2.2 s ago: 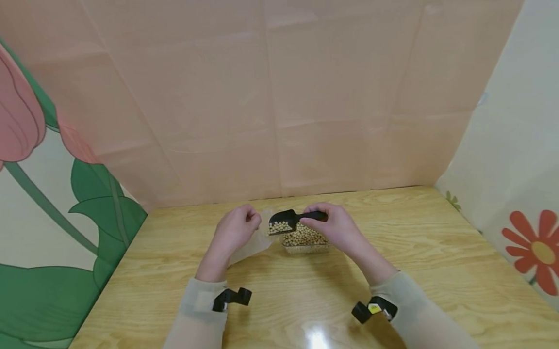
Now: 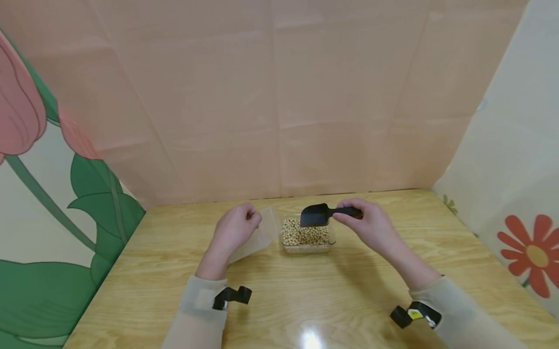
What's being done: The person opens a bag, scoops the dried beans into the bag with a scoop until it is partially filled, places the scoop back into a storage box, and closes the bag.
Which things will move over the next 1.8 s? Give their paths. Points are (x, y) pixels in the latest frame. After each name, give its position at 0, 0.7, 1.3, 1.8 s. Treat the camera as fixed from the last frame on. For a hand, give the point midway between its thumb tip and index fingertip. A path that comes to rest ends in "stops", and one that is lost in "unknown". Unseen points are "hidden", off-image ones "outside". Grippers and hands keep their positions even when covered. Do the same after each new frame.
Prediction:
black plastic scoop: (326, 213) (337, 216) stops

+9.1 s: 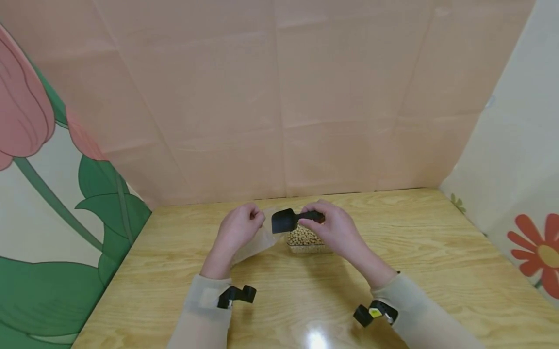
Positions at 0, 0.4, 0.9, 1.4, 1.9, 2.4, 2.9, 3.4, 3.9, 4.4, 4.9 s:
black plastic scoop: (293, 219) (296, 217) (308, 212) (324, 211) (337, 216) (341, 221) (337, 226) (332, 228) (328, 230) (325, 232) (321, 233)
right hand: (311, 220) (315, 218) (328, 212) (345, 211) (356, 216) (359, 218) (354, 223) (348, 225) (344, 228) (341, 230) (336, 231)

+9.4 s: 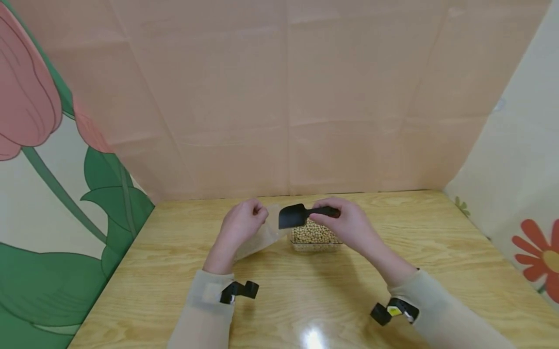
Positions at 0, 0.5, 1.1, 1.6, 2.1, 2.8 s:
black plastic scoop: (303, 214) (327, 207) (343, 210) (346, 213) (343, 214) (336, 216)
right hand: (322, 214) (347, 207) (360, 209) (361, 212) (357, 212) (350, 213)

